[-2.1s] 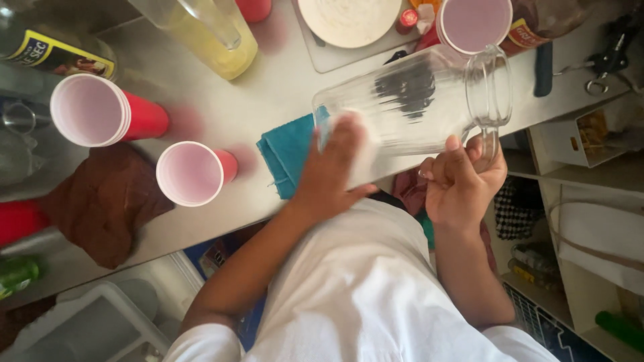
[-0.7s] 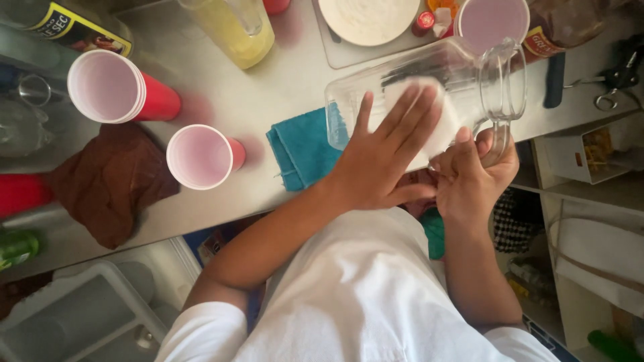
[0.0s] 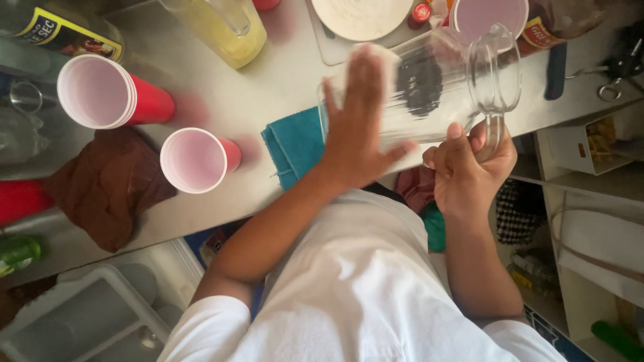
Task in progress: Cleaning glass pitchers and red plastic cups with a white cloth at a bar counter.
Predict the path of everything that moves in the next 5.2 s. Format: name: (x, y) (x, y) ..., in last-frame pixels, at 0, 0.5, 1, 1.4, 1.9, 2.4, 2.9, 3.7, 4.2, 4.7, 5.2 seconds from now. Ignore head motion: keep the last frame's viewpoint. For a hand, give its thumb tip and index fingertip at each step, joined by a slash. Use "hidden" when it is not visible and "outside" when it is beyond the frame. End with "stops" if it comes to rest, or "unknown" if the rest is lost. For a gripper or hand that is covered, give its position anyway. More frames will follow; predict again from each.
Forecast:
empty ribbed glass pitcher: (423, 90) (416, 101) (429, 95) (436, 111) (443, 109) (431, 117) (431, 131) (432, 142) (429, 135) (424, 138) (421, 146)
white cloth: (368, 78) (338, 116) (390, 130) (343, 74) (366, 93) (402, 94) (355, 114) (366, 144) (436, 149) (368, 134) (344, 133)
left hand: (413, 136)/(369, 56) (370, 169)/(342, 107) (406, 191)/(394, 117) (368, 123)/(339, 65) (392, 161)/(376, 81) (438, 166)/(415, 78) (392, 173)/(360, 99) (418, 193)/(369, 128) (488, 221)/(450, 138) (421, 182)/(372, 113) (382, 179)/(350, 120)
right hand: (455, 125)/(477, 142) (458, 130)/(478, 148) (480, 137)/(482, 158) (531, 173)/(486, 186) (547, 139)/(518, 140) (524, 141)/(508, 137) (537, 151)/(515, 168) (504, 147)/(507, 157) (501, 139)/(510, 155) (505, 142)/(500, 147) (503, 142)/(495, 143)

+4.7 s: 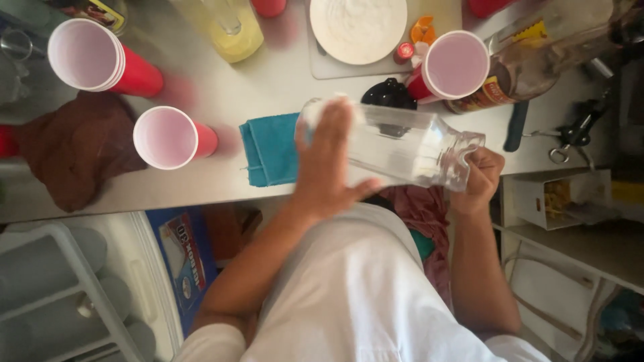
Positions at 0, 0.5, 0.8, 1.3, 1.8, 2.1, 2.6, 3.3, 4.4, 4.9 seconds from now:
empty ribbed glass pitcher: (390, 144) (385, 149) (395, 142) (383, 124) (387, 126) (384, 124) (389, 124) (387, 133) (383, 126) (390, 131)
white cloth: (332, 119) (313, 119) (328, 121) (315, 112) (331, 127) (329, 124) (342, 90) (356, 92) (378, 117) (376, 97)
left hand: (374, 173)/(340, 101) (343, 171)/(319, 105) (356, 160)/(332, 102) (355, 140)/(331, 101) (350, 151)/(342, 119) (350, 149)/(345, 119) (338, 92)/(335, 84) (336, 55)/(319, 67) (381, 124)/(386, 110) (371, 69)/(371, 63)
right hand: (461, 159)/(455, 163) (458, 156)/(451, 156) (470, 142)/(464, 120) (436, 160)/(451, 100) (435, 137)/(435, 111) (443, 140)/(428, 129) (439, 141)/(429, 121) (428, 150)/(426, 125) (433, 139)/(430, 118) (442, 127)/(432, 118)

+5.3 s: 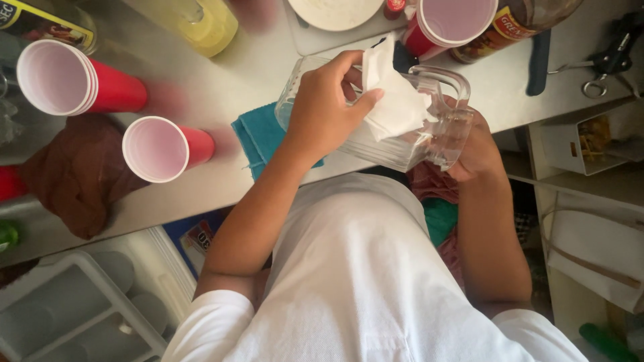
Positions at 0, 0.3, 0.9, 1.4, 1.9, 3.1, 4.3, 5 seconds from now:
white cloth: (392, 96) (386, 108) (387, 96) (403, 111) (396, 128) (356, 127) (391, 98) (331, 109)
left hand: (386, 94)/(373, 59) (374, 91)/(374, 75) (358, 99)/(379, 71) (370, 121)/(400, 94) (387, 187)/(398, 118) (370, 194)/(361, 124) (410, 174)/(394, 87) (349, 164)/(336, 99)
right hand: (440, 110)/(429, 95) (440, 109)/(428, 97) (441, 111)/(431, 99) (442, 108)/(428, 97) (456, 102)/(426, 95) (430, 126)/(431, 108) (426, 142)/(441, 109) (487, 113)/(449, 103)

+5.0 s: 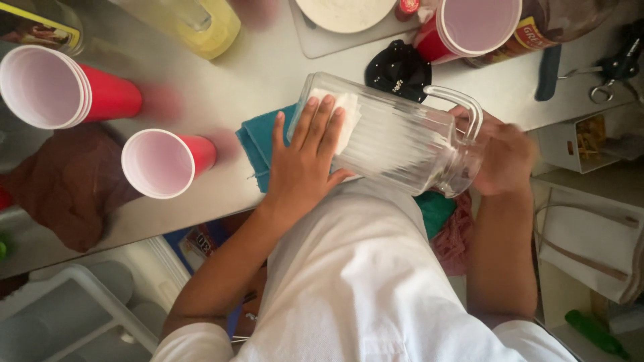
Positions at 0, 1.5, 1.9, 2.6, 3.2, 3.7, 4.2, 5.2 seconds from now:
empty ribbed glass pitcher: (384, 136) (394, 128) (398, 120) (380, 105) (378, 110) (375, 106) (385, 112) (385, 108)
white cloth: (334, 119) (328, 92) (380, 112) (410, 112) (337, 73) (380, 100) (359, 88) (296, 81)
left hand: (352, 174)/(340, 110) (374, 163)/(331, 75) (405, 189)/(386, 101) (437, 188)/(417, 99) (391, 130)/(341, 53) (415, 170)/(407, 94) (383, 127)/(374, 61) (281, 97)/(300, 82)
right hand: (496, 125)/(456, 113) (474, 154)/(475, 139) (469, 140)/(469, 139) (456, 137)/(462, 130) (446, 128)/(448, 136) (450, 133)/(449, 131) (451, 134)/(459, 120) (469, 107)/(470, 114)

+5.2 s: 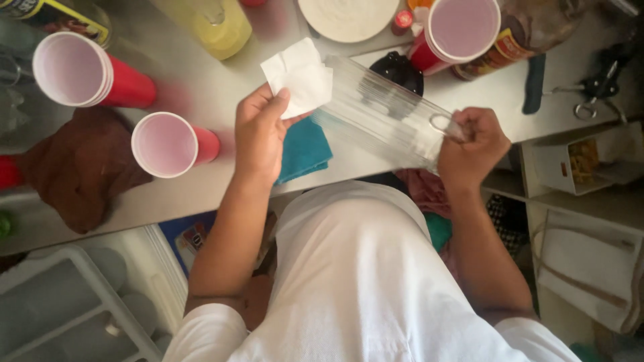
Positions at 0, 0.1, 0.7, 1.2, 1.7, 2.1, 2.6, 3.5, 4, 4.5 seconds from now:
empty ribbed glass pitcher: (380, 113) (385, 116) (388, 121) (384, 117) (377, 121) (362, 131) (334, 145) (237, 162) (217, 156) (222, 139)
white cloth: (299, 77) (296, 81) (297, 88) (313, 96) (302, 95) (286, 121) (236, 161) (156, 184) (153, 129) (222, 148)
left hand: (285, 90)/(303, 79) (282, 92)/(299, 77) (290, 104)/(287, 83) (312, 119)/(314, 102) (301, 116)/(315, 118) (288, 137)/(296, 155) (232, 182)/(241, 160) (152, 210)/(155, 158) (126, 156)/(168, 118) (213, 155)/(210, 135)
right hand: (456, 113)/(458, 119) (455, 117)/(460, 124) (466, 124)/(472, 128) (459, 126)/(461, 124) (448, 128)/(452, 125) (436, 127)/(434, 124) (398, 117)/(397, 131) (235, 149)/(272, 168) (176, 224)/(206, 230) (191, 222)/(193, 228)

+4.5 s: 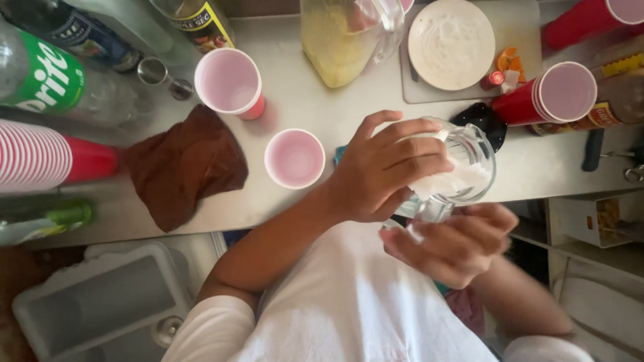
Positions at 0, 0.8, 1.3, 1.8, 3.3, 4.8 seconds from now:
empty ribbed glass pitcher: (438, 169) (455, 149) (407, 109) (349, 58) (301, 37) (321, 6)
white cloth: (443, 177) (420, 179) (281, 154) (259, 159) (278, 146) (345, 70)
lidded glass pitcher of yellow juice: (347, 35) (347, 35) (347, 35) (347, 35) (347, 35) outside
left hand: (415, 180)/(448, 166) (387, 190)/(416, 168) (266, 167)/(283, 141) (243, 172)/(258, 148) (265, 156)/(275, 136) (330, 95)/(336, 50)
right hand: (381, 235)/(392, 242) (460, 196)/(468, 210) (432, 153)/(431, 153) (352, 99)/(358, 115) (299, 26)/(304, 16) (392, 58)/(404, 44)

